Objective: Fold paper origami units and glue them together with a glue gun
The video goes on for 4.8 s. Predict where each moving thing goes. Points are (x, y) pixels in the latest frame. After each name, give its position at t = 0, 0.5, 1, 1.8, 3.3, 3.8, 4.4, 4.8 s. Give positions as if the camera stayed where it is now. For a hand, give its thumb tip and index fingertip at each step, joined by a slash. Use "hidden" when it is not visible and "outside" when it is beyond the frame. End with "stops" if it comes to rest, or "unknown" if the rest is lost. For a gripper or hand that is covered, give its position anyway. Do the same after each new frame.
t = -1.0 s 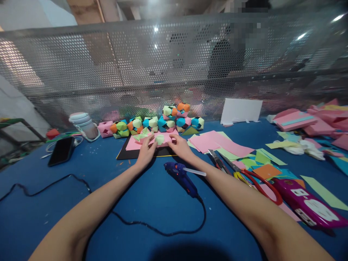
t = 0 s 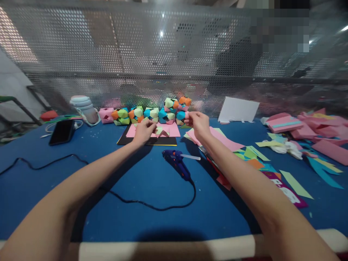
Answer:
blue glue gun: (176, 161) (176, 161) (175, 162) (115, 145) (100, 139) (100, 143) stops
left hand: (157, 125)/(156, 127) (120, 143)/(119, 152) (115, 176)/(115, 179) (53, 145)/(52, 153) (105, 149)/(94, 154) (99, 147)/(95, 143) (150, 176)/(151, 174) (110, 177)/(109, 173)
right hand: (188, 113)/(188, 116) (200, 167)/(203, 170) (179, 173)/(181, 174) (110, 154)/(113, 157) (207, 171)/(203, 167) (206, 146)/(206, 143) (205, 138)/(204, 140) (215, 127)/(213, 130)

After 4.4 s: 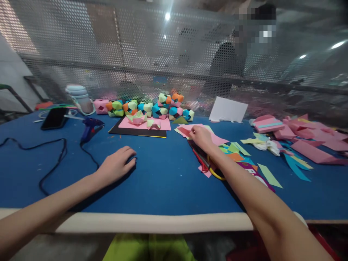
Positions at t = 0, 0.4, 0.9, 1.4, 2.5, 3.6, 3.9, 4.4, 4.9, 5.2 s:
pink paper square: (186, 131) (185, 125) (157, 156) (160, 156) (152, 153) (155, 158) (154, 156) stops
pink paper square: hidden hidden (165, 157) (167, 160) (194, 130) (189, 131) stops
left hand: (135, 159)/(137, 159) (97, 158)/(96, 156) (153, 151)/(154, 145) (151, 148)/(151, 145) (146, 144)/(145, 147) (142, 161)/(145, 165) (141, 154)/(146, 156) (130, 143)/(135, 145) (134, 143)/(136, 144) (136, 145)/(138, 147)
right hand: (192, 131)/(192, 133) (198, 118)/(197, 120) (157, 173)/(162, 174) (170, 148)/(169, 153) (202, 122)/(201, 125) (152, 143)/(151, 146) (204, 129)/(205, 134) (238, 144)/(250, 151) (232, 145)/(235, 151) (222, 147)/(226, 152)

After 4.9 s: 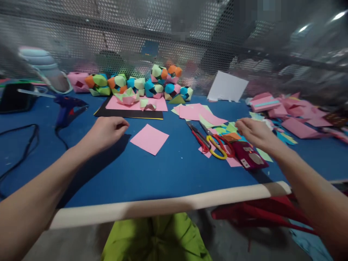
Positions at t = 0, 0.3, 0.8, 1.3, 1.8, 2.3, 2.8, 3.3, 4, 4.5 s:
pink paper square: (150, 139) (150, 139) (150, 139) (155, 142) (159, 159) (157, 151) (156, 145) (158, 139) (160, 149) (159, 148)
left hand: (127, 127)/(129, 128) (130, 129)/(132, 131) (139, 134)/(138, 134) (146, 145)/(147, 144) (151, 146)/(156, 141) (150, 137)/(147, 143) (147, 132)/(145, 136) (139, 133)/(140, 133) (150, 143)/(150, 136) (147, 141)/(148, 135)
right hand: (236, 125)/(237, 130) (225, 127)/(228, 132) (225, 126)/(219, 121) (175, 133)/(168, 132) (166, 138)/(160, 133) (174, 125)/(177, 130) (192, 111)/(197, 112) (176, 122)/(173, 129) (166, 143)/(163, 137) (166, 143)/(163, 141)

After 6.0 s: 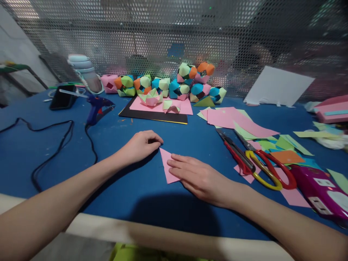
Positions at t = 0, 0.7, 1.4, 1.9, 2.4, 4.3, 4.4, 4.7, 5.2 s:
pink paper square: (172, 167) (170, 168) (170, 168) (170, 167) (172, 168) (178, 169) (179, 168) (181, 170) (176, 166)
left hand: (160, 143)/(164, 146) (163, 146)/(164, 150) (162, 146)/(164, 148) (160, 145)/(165, 148) (167, 156)/(165, 156) (166, 163)/(173, 164) (168, 163)/(177, 162) (170, 166)/(180, 164) (164, 157)/(160, 157)
right hand: (180, 179)/(168, 173) (179, 180)/(167, 174) (178, 189)/(167, 173) (180, 194)/(167, 173) (181, 192)/(171, 176) (196, 197)/(195, 190) unknown

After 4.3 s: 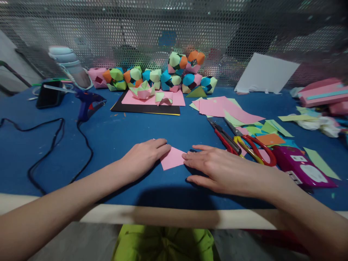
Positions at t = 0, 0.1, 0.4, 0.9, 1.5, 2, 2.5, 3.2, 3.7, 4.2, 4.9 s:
pink paper square: (171, 157) (173, 157) (174, 158) (169, 155) (170, 155) (173, 151) (177, 144) (178, 149) (178, 159) stops
left hand: (160, 152)/(167, 153) (162, 152)/(171, 152) (164, 155)/(174, 153) (157, 147)/(154, 148) (164, 151)/(154, 149) (167, 149)/(170, 144) (167, 146)/(167, 149) (164, 144)/(167, 139) (159, 147)/(162, 152) (157, 148)/(161, 154) (174, 162)/(164, 155)

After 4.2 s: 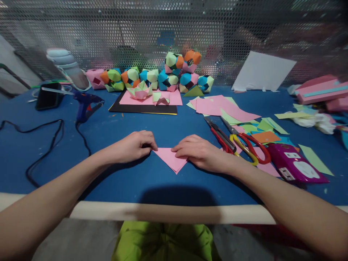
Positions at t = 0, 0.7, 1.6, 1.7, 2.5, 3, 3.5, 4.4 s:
pink paper square: (173, 158) (175, 158) (175, 159) (175, 159) (176, 160) (176, 159) (176, 160) (174, 165)
left hand: (153, 147)/(157, 153) (170, 161)/(160, 153) (172, 166)/(168, 157) (171, 166)/(169, 156) (170, 167)/(171, 157) (170, 166)/(171, 159) (169, 166)/(172, 160) (163, 158)/(168, 159)
right hand: (184, 153)/(176, 160) (186, 157)/(178, 161) (183, 168)/(180, 172) (183, 168)/(180, 173) (185, 168)/(184, 177) (186, 168)/(185, 177) (186, 170)/(184, 176) (184, 173)/(185, 181)

